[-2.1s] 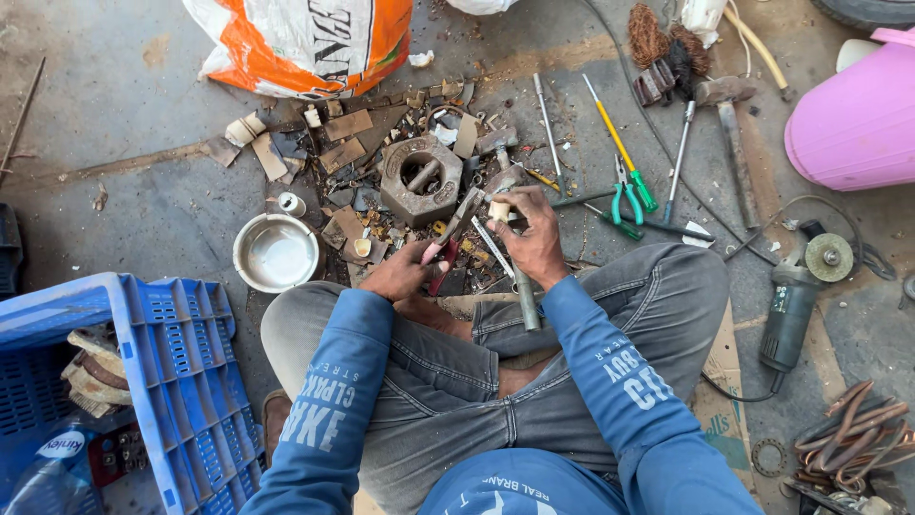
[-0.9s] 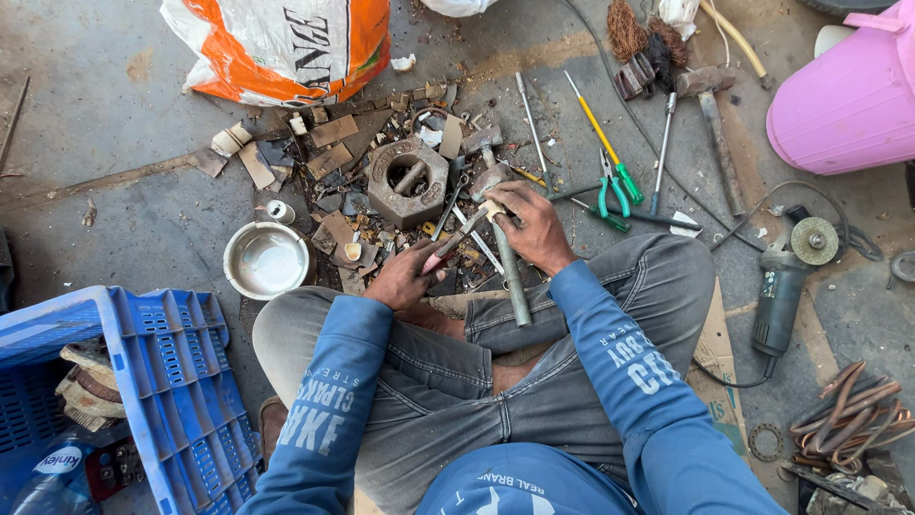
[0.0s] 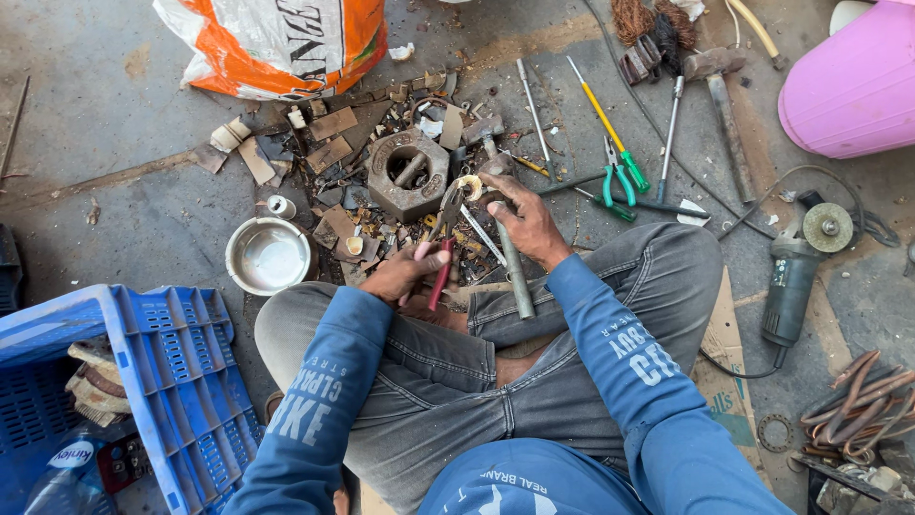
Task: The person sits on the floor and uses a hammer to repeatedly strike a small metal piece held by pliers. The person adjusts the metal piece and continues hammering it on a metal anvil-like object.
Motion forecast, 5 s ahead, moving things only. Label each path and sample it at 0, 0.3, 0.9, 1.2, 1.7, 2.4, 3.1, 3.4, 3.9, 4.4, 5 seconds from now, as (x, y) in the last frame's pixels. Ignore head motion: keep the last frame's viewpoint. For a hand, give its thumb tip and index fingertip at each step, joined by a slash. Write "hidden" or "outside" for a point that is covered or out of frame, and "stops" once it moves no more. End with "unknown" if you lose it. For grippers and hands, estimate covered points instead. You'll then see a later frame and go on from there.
red-handled pliers: (442, 232) (431, 208) (440, 212) (444, 211) (443, 211) (441, 212) (444, 212) (442, 210) (453, 204) (468, 183) (446, 164)
hammer with grey-green metal handle: (510, 250) (510, 250) (494, 211) (474, 175) (468, 177) (457, 160) (478, 168) (468, 187) (524, 215) (497, 212) (497, 215)
small cream pipe fitting with metal insert: (469, 186) (436, 165) (443, 175) (444, 176) (442, 176) (442, 176) (444, 174) (443, 173) (458, 164) (481, 117) (455, 102)
left hand: (442, 257)/(449, 256) (444, 240)/(427, 236) (448, 247)/(433, 230) (450, 249)/(441, 240) (453, 240)/(438, 236) (451, 234)/(435, 233) (449, 234)/(430, 231) (454, 237)/(429, 227) (462, 234)/(438, 224) (475, 220)/(446, 199) (445, 214)/(413, 179)
right hand: (489, 207)/(482, 175) (506, 219)/(519, 203) (491, 221)/(499, 235) (496, 193)/(501, 209) (485, 195)/(500, 204) (480, 182)/(495, 188) (487, 186)/(495, 201) (469, 193)/(486, 193) (497, 218)/(507, 225) (431, 231)/(429, 211) (367, 223)/(344, 219)

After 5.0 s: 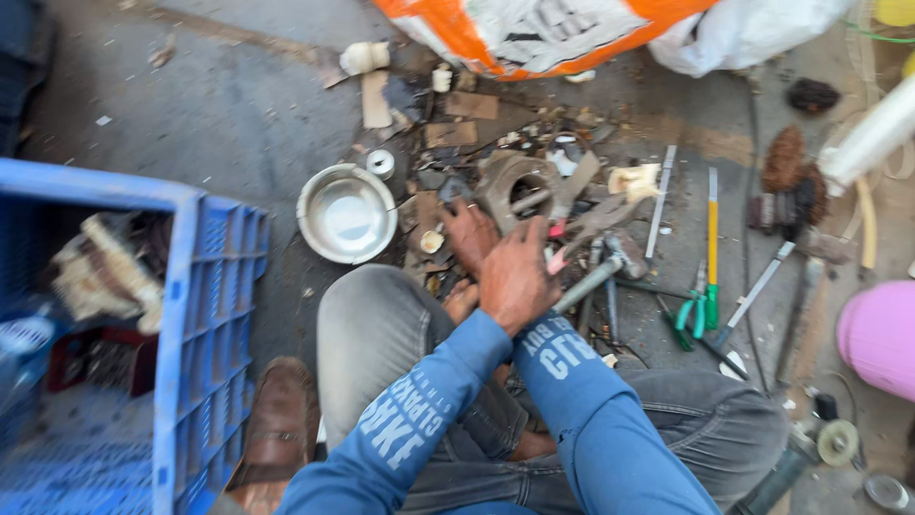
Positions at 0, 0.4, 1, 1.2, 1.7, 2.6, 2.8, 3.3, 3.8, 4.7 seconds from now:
red-handled pliers: (583, 229) (581, 233) (531, 239) (523, 234) (485, 237) (571, 314) (580, 310) (574, 323) (586, 315) (583, 308)
small cream pipe fitting with metal insert: (633, 180) (634, 193) (579, 209) (564, 206) (586, 238) (628, 298) (647, 300) (673, 301) (678, 311) (679, 314)
left hand: (552, 272)/(543, 223) (541, 266)/(538, 222) (499, 281)/(503, 247) (488, 272)/(489, 249) (473, 269)/(451, 267) (555, 341)/(569, 307) (557, 354)/(567, 329) (553, 356)/(559, 325) (565, 354)/(574, 319) (565, 346)/(565, 309)
right hand: (451, 222)/(429, 204) (503, 257)/(503, 236) outside outside outside (688, 359)/(700, 323) (677, 334)/(676, 299) (695, 311)/(681, 286) (694, 315)/(684, 300) (659, 325)/(697, 309)

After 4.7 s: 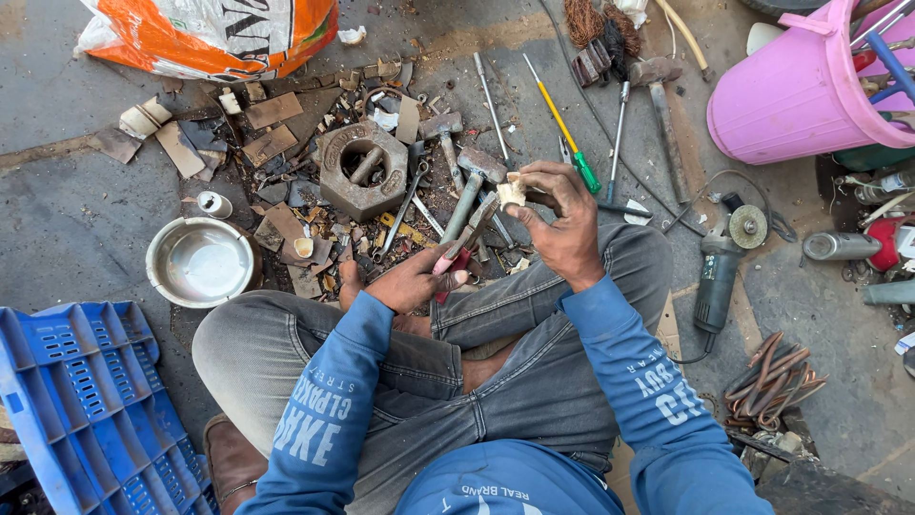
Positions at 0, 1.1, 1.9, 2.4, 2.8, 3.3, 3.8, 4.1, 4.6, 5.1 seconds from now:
red-handled pliers: (467, 236) (466, 246) (466, 225) (465, 222) (388, 200) (386, 204) (389, 201) stops
hammer with grey-green metal handle: (462, 212) (462, 212) (462, 212) (462, 212) (454, 223) (460, 215) (494, 146) (443, 177) (419, 177) (433, 168)
small cream pipe fitting with metal insert: (512, 192) (506, 200) (515, 185) (498, 192) (394, 165) stops
left hand: (464, 276)/(460, 246) (461, 282)/(462, 253) (453, 255)/(436, 201) (438, 256)/(429, 214) (393, 236)/(362, 223) (381, 230)/(359, 220) (380, 228)/(364, 223) (379, 217)/(361, 219) (395, 215)/(368, 209) (388, 202)/(368, 209)
right hand: (505, 211)/(521, 179) (505, 218)/(507, 185) (515, 203)/(523, 174) (504, 203)/(508, 176) (443, 231)/(461, 221) (440, 201)/(439, 206) (496, 202)/(491, 204) (451, 198)/(457, 212) (432, 196)/(443, 205) (446, 185)/(454, 206)

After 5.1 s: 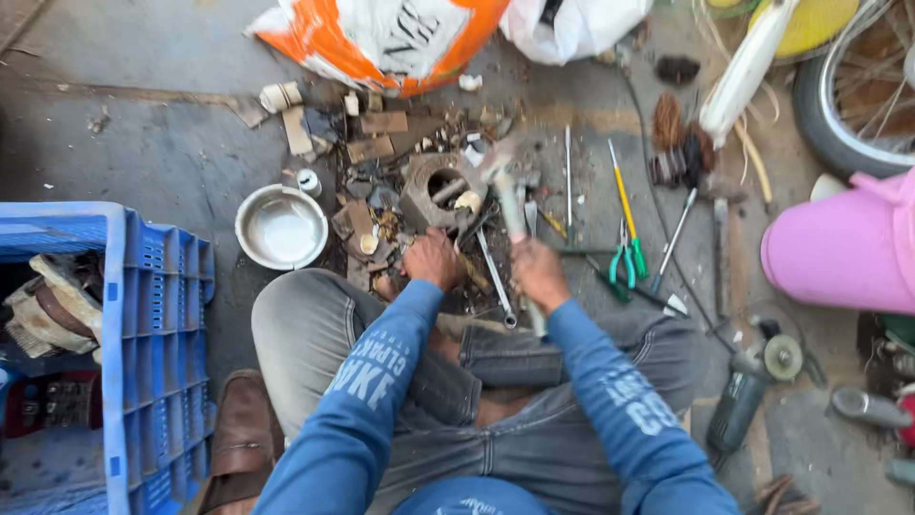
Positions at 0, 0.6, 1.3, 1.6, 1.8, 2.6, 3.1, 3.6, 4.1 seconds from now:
red-handled pliers: (459, 227) (461, 225) (463, 228) (459, 223) (459, 227) (460, 199) (460, 193) (480, 217) (495, 226)
hammer with grey-green metal handle: (512, 215) (532, 197) (515, 187) (489, 201) (511, 173) (527, 215) stops
small cream pipe fitting with metal insert: (467, 202) (470, 198) (471, 201) (465, 199) (463, 201) (478, 192) (489, 185) (532, 183) (545, 187)
left hand: (455, 232)/(435, 232) (472, 255)/(439, 242) (454, 247)/(439, 239) (457, 247)/(447, 245) (462, 254)/(448, 248) (460, 243)/(467, 215) (461, 236)/(467, 216) (478, 252)/(487, 231) (482, 264)/(496, 243)
right hand: (516, 233)/(514, 254) (543, 238)/(539, 262) (530, 235)/(539, 240) (511, 229)/(524, 245) (542, 226)/(545, 246) (476, 224)/(481, 193) (491, 198)/(498, 185) (530, 199)/(544, 186) (539, 206)/(555, 196)

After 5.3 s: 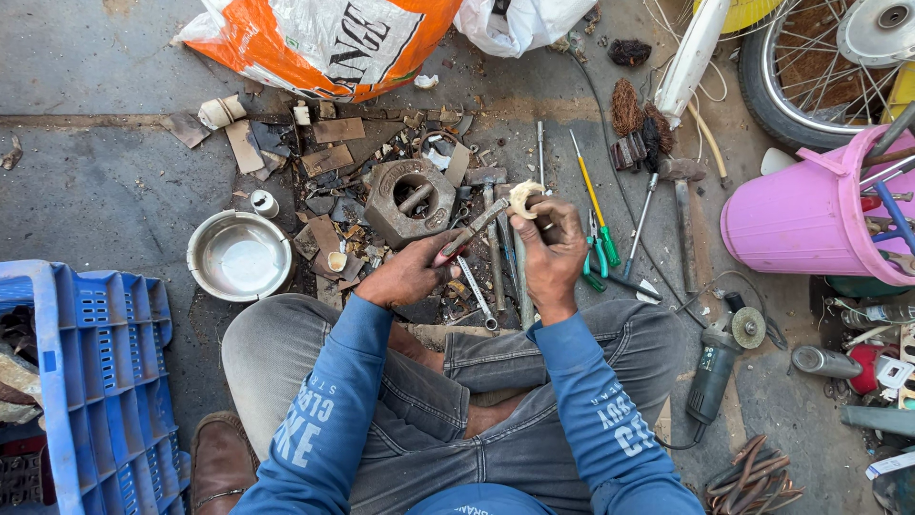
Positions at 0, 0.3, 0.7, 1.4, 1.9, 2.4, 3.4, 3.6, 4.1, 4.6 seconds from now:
red-handled pliers: (470, 233) (469, 235) (468, 232) (475, 237) (474, 246) (467, 249) (402, 256) stops
hammer with grey-green metal handle: (520, 265) (520, 265) (520, 265) (520, 265) (520, 265) (520, 265) (521, 254) (521, 250) (452, 234) (454, 220)
small cream pipe fitting with metal insert: (523, 197) (516, 197) (517, 199) (521, 199) (517, 196) (495, 192) (387, 215) stops
left hand: (458, 272)/(470, 238) (462, 272)/(468, 236) (465, 272)/(465, 249) (469, 278)/(467, 262) (465, 272)/(473, 262) (469, 267)/(465, 260) (427, 245)/(429, 258) (430, 248)/(428, 258) (427, 255)/(432, 264) (427, 255)/(427, 269)
right hand: (514, 220)/(531, 210) (528, 214)/(534, 195) (528, 207)/(530, 189) (535, 208)/(533, 190) (531, 205)/(527, 191) (511, 200)/(507, 183) (497, 250)/(522, 243) (501, 243)/(519, 245) (468, 241)/(477, 233) (486, 231)/(482, 227)

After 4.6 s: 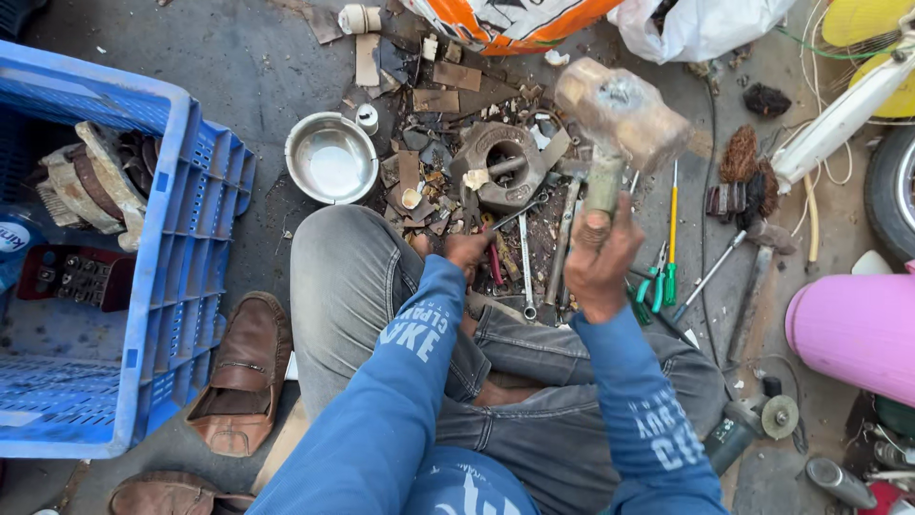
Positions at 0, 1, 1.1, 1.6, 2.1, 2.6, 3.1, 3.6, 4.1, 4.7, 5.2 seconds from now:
red-handled pliers: (476, 219) (475, 221) (476, 218) (475, 219) (472, 212) (469, 218) (482, 194) (494, 221) (516, 254) (516, 260) (523, 255)
hammer with grey-green metal handle: (603, 186) (538, 197) (571, 176) (513, 210) (506, 203) (497, 214) (559, 272) (544, 273) (564, 313) stops
small cream pipe fitting with metal insert: (476, 179) (476, 177) (476, 175) (473, 178) (468, 173) (483, 167) (500, 159) (527, 229) (557, 282) (554, 294) (568, 286)
left hand: (496, 228)/(490, 242) (498, 213)/(487, 238) (497, 218)/(485, 246) (496, 212)/(488, 231) (494, 219)/(485, 230) (491, 223)/(474, 235) (507, 207)/(498, 209) (516, 219)/(514, 199) (510, 245)/(527, 218) (515, 243)/(528, 223) (514, 246)/(535, 221)
right hand: (578, 221)/(571, 218) (545, 216)/(546, 222) (567, 216)/(563, 215) (517, 230)/(524, 234) (512, 219)/(527, 225) (502, 225)/(511, 232) (533, 258)/(537, 274) (532, 264)/(546, 261) (583, 297)/(574, 269) (579, 309)/(577, 291) (599, 299)/(593, 282)

